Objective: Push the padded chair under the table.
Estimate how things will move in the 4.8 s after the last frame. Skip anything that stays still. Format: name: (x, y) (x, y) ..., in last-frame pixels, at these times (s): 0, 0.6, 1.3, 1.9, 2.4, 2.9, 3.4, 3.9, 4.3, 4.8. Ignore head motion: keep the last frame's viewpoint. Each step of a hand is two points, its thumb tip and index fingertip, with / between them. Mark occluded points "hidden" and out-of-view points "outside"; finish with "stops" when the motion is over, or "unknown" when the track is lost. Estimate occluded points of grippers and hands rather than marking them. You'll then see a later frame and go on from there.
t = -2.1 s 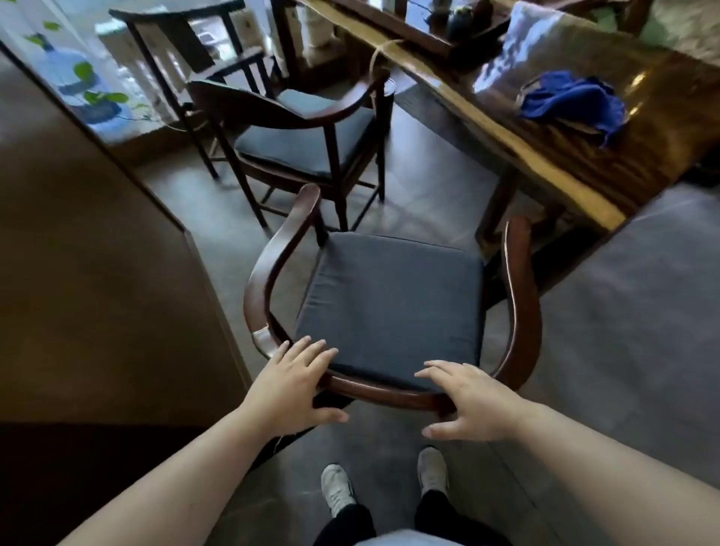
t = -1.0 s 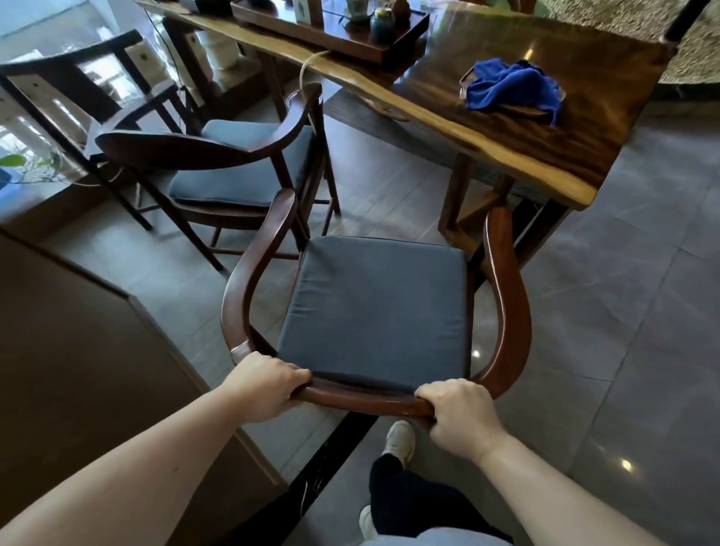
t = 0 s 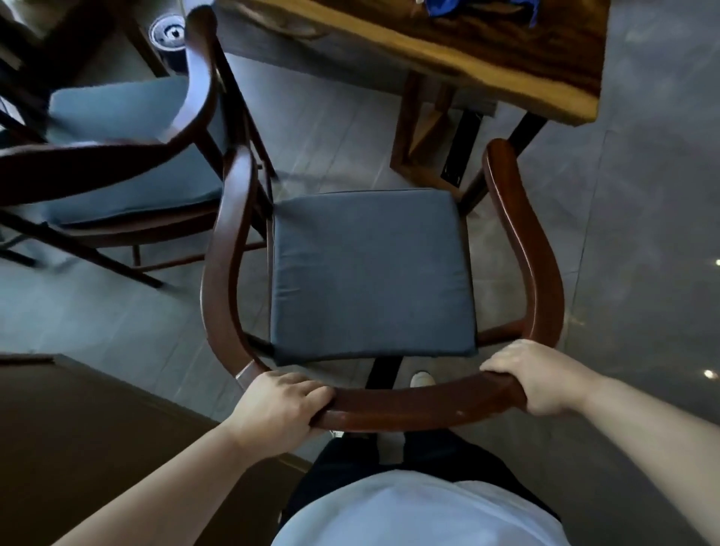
wooden armchair with blue-gray cushion: (374, 279) (390, 245) (381, 231) (393, 228) (401, 223) (397, 221) (390, 206) (389, 205) (394, 194) (394, 194)
left hand: (339, 411)/(330, 397) (322, 325)/(316, 314) (300, 310)/(315, 296) (389, 334)/(386, 318) (415, 318)/(411, 297) (326, 282)/(325, 270) (294, 237)/(295, 227) (289, 231)/(292, 219) (274, 242)/(287, 190) (174, 220)/(160, 164)
right hand: (509, 395)/(483, 382) (488, 361)/(473, 350) (455, 347)/(442, 328) (512, 319)/(499, 311) (530, 302)/(512, 293) (432, 308)/(421, 289) (386, 272)/(388, 261) (376, 267)/(379, 257) (338, 259)/(351, 207) (235, 187)/(224, 141)

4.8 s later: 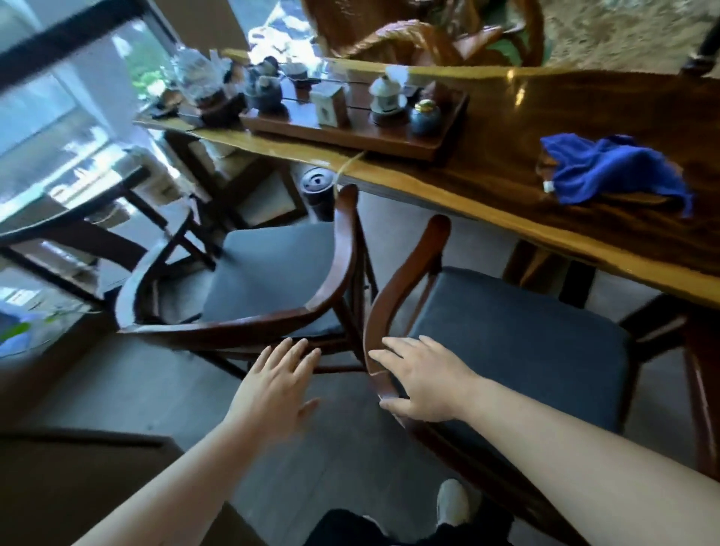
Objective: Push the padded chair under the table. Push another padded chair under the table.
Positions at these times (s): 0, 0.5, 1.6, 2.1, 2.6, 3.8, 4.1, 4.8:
wooden armchair with blue-gray cushion: (276, 281) (276, 281) (270, 282) (271, 291) (276, 276) (295, 255) (292, 256) (186, 216)
left hand: (314, 413)/(312, 356) (207, 355)/(203, 315) (159, 343)/(164, 339) (138, 352)/(149, 345) (136, 319)/(144, 305) (183, 286)/(191, 279) (180, 293)/(183, 281) (110, 278)/(115, 251)
right hand: (377, 397)/(370, 344) (279, 347)/(275, 305) (280, 343)/(276, 335) (236, 374)/(243, 369) (228, 354)/(232, 348) (262, 327)/(276, 314) (259, 328)/(273, 315) (147, 281)/(149, 244)

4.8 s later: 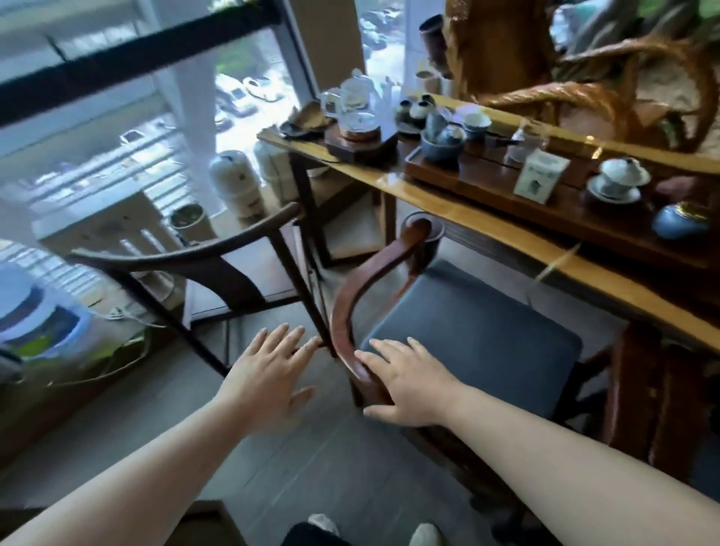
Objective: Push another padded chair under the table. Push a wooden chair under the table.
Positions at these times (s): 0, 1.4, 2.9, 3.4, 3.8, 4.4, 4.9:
wooden chair with bare seat: (242, 276) (242, 276) (272, 278) (277, 282) (273, 280) (292, 276) (305, 272)
left hand: (313, 392)/(309, 343) (151, 267)/(151, 237) (141, 265)/(154, 267) (146, 262)/(157, 262) (142, 259)/(155, 262) (159, 231)/(169, 238) (182, 226)/(191, 233)
right hand: (361, 406)/(357, 343) (212, 254)/(208, 230) (201, 283)/(212, 282) (209, 284)/(218, 280) (201, 284)/(212, 285) (188, 278)/(201, 281) (213, 269)/(221, 269)

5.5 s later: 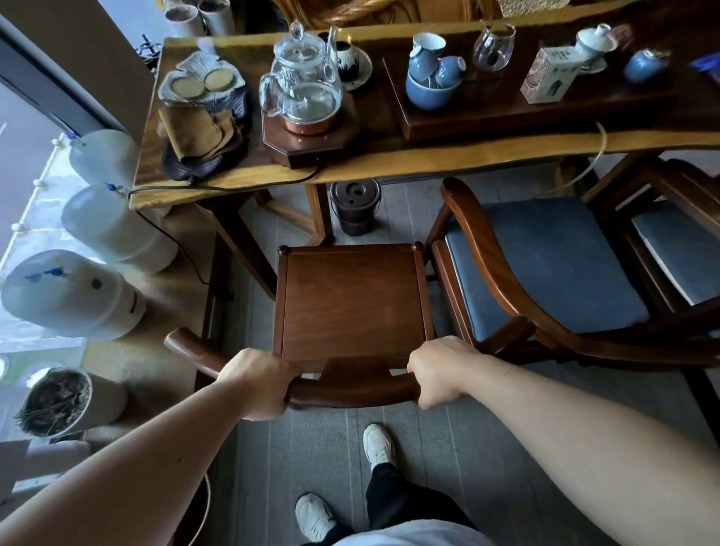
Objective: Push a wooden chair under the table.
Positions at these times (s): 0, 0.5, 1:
left hand: (282, 389)/(293, 386) (304, 391)/(316, 386) (294, 395)/(312, 386)
right hand: (422, 401)/(425, 388) (450, 386)/(448, 379) (440, 395)/(440, 384)

